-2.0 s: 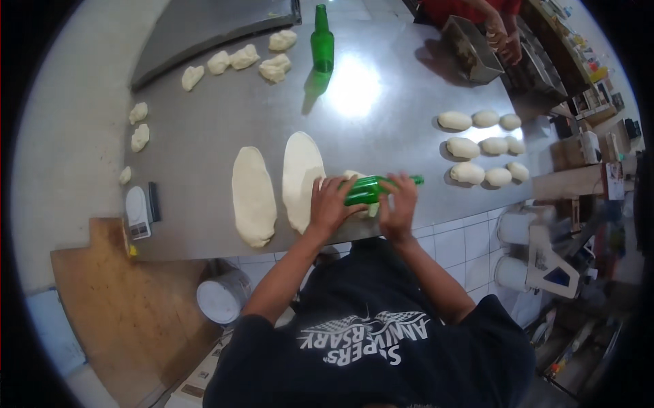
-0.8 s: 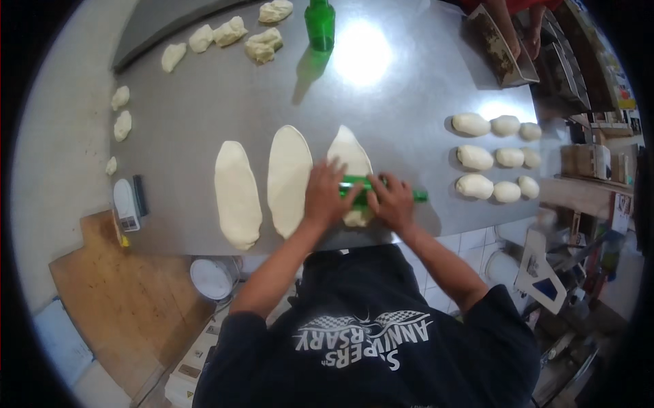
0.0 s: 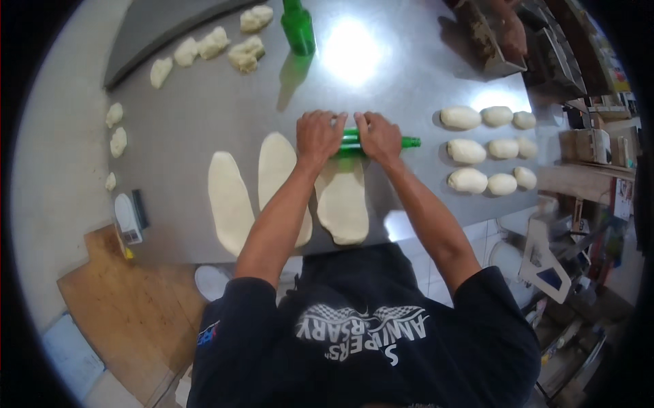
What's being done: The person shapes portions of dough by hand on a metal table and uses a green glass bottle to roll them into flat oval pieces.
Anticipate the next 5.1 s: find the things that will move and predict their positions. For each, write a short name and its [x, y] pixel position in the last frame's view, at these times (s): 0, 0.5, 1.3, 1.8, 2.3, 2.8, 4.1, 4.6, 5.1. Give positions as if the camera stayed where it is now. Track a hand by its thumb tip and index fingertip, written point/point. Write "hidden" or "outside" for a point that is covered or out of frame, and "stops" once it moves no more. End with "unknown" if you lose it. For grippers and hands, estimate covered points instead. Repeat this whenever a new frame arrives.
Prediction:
green glass bottle: [352, 141] [337, 122] [332, 163] [289, 110] [203, 237] [173, 262] [197, 211] [185, 186] [193, 179]
portion of pale dough: [342, 194] [336, 186] [342, 190] [327, 194] stops
portion of pale dough: [246, 54] [246, 54] [246, 54] [246, 54] [254, 53] [226, 66] [183, 218] [173, 211] [183, 207]
left hand: [343, 124]/[334, 126] [325, 103]/[315, 110] [339, 189]/[312, 158] [298, 134]/[282, 122] [213, 257]/[210, 245] [175, 274]/[180, 257] [193, 216]/[188, 198] [186, 196]/[176, 179] [181, 154]/[184, 147]
right hand: [359, 121]/[361, 125] [340, 103]/[344, 104] [342, 172]/[342, 151] [330, 51]/[335, 39] [255, 68]/[251, 44] [241, 61]/[237, 52] [201, 209]/[200, 198] [191, 193]/[188, 185] [191, 171]/[200, 167]

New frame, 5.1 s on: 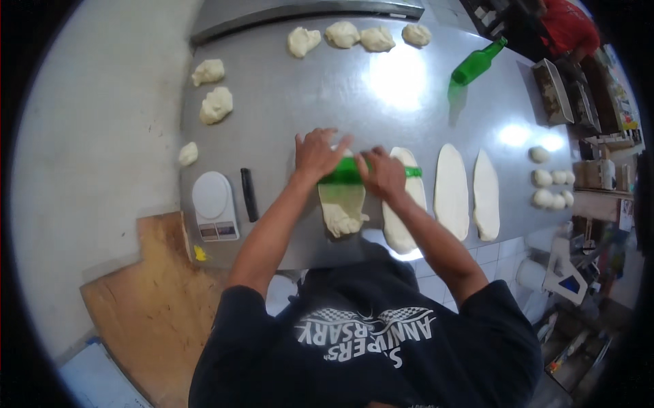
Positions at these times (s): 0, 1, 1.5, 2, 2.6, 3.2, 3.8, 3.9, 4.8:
green glass bottle: [350, 170] [360, 171] [354, 137] [371, 223] [344, 197] [334, 144] [347, 268] [342, 269] [269, 154]
left hand: [348, 139]/[334, 133] [347, 157]/[341, 152] [345, 128]/[334, 125] [365, 222]/[355, 198] [330, 212]/[327, 195] [317, 121]/[310, 132] [341, 276]/[343, 243] [335, 273]/[335, 242] [334, 179]/[300, 176]
right hand: [357, 160]/[363, 159] [365, 162]/[368, 161] [359, 132]/[362, 128] [371, 238]/[375, 209] [352, 209]/[349, 181] [334, 122]/[343, 130] [357, 276]/[346, 248] [349, 277]/[337, 253] [478, 251]/[492, 235]

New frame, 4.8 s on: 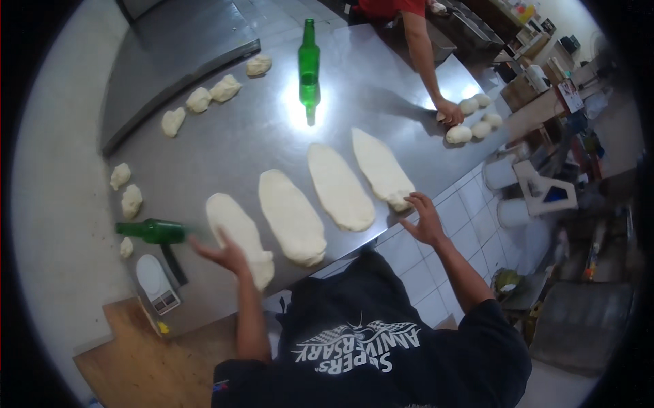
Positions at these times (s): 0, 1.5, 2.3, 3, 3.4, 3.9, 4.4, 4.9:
portion of pale dough: [383, 170] [362, 155] [348, 137] [400, 115] [445, 113] stops
portion of pale dough: [340, 188] [340, 188] [340, 188] [340, 188] [340, 188] [340, 188] [328, 180] [324, 173]
left hand: [219, 227]/[192, 236] [373, 166]/[363, 157] [322, 122]/[324, 125] [397, 104]/[395, 104] [435, 114]/[418, 104] [357, 244]/[337, 215] [349, 224]/[339, 213] [318, 186]/[311, 177]
right hand: [402, 222]/[405, 199] [377, 162]/[373, 152] [353, 108]/[345, 110] [403, 99]/[400, 104] [453, 101]/[456, 96] [369, 227]/[356, 211] [355, 223]/[346, 207] [340, 166]/[335, 156]

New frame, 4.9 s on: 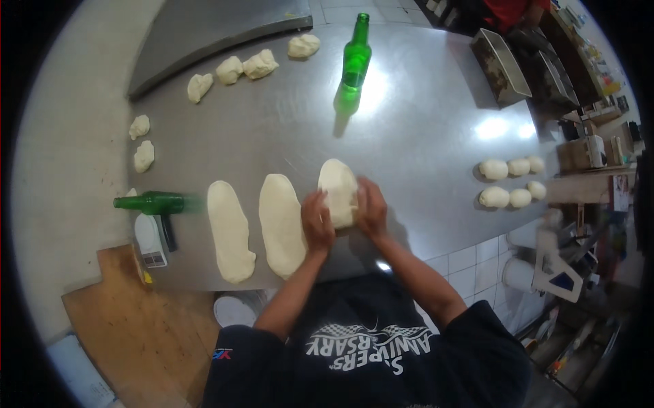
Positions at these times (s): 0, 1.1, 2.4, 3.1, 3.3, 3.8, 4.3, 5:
portion of pale dough: [338, 197] [332, 169] [493, 133] [486, 136] stops
portion of pale dough: [281, 224] [281, 224] [281, 224] [281, 224] [288, 220] [284, 215] [281, 209] [281, 188]
left hand: [327, 208]/[325, 194] [304, 154]/[310, 151] [498, 132]/[488, 115] [301, 283]/[286, 254] [292, 270]/[286, 251] [299, 249]/[286, 227] [292, 231]/[287, 213] [270, 171]/[278, 165]
right hand: [359, 192]/[358, 179] [354, 130]/[349, 128] [506, 133]/[506, 126] [315, 276]/[306, 256] [307, 267]/[298, 251] [295, 242]/[292, 225] [295, 223]/[295, 212] [289, 167]/[290, 159]

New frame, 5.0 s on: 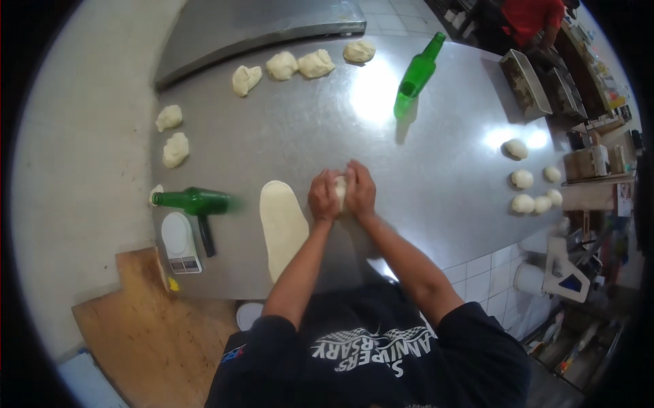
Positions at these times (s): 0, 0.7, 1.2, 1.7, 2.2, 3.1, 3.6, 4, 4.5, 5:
portion of pale dough: [340, 192] [335, 182] [333, 173] [416, 182] [563, 176] [540, 185] stops
portion of pale dough: [283, 226] [283, 226] [283, 226] [283, 226] [283, 226] [284, 231] [288, 227] [286, 220] [283, 217] [279, 210]
left hand: [329, 174]/[334, 169] [310, 163]/[317, 160] [325, 163]/[328, 162] [409, 162]/[407, 167] [567, 167]/[563, 164] [315, 278]/[298, 262] [286, 272]/[281, 262] [305, 264]/[288, 238] [298, 255]/[290, 234] [288, 229]/[283, 211]
right hand: [350, 171]/[349, 164] [356, 149]/[351, 148] [341, 161]/[339, 163] [426, 156]/[418, 168] [570, 163]/[562, 165] [359, 278]/[352, 265] [304, 273]/[297, 260] [292, 256]/[293, 236] [297, 243]/[298, 228] [294, 225]/[293, 213]

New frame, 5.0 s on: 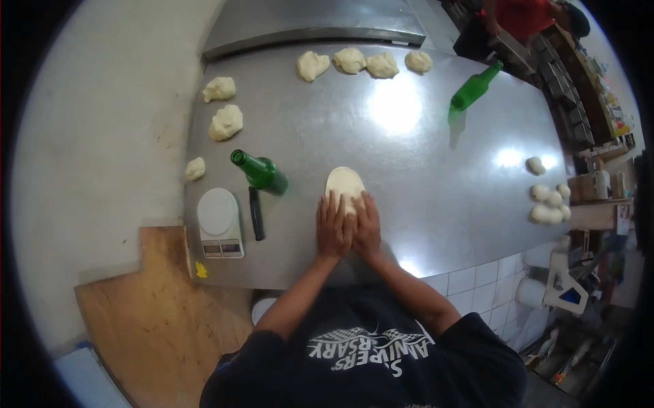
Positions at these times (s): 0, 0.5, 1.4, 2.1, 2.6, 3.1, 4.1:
green glass bottle: [263, 174] [263, 174] [263, 174] [263, 174] [263, 174] [263, 174] [277, 173]
portion of pale dough: [344, 195] [344, 185] [343, 164] [437, 213] [540, 161] [519, 154] [519, 154]
left hand: [349, 216]/[344, 197] [344, 193]/[342, 181] [326, 155]/[329, 152] [435, 199]/[429, 199] [545, 152]/[539, 147] [438, 235]/[437, 213] [304, 177]/[272, 170]
right hand: [358, 212]/[357, 199] [355, 192]/[356, 180] [358, 150]/[351, 150] [453, 193]/[444, 203] [550, 151]/[544, 149] [461, 213]/[469, 195] [298, 130]/[295, 112]

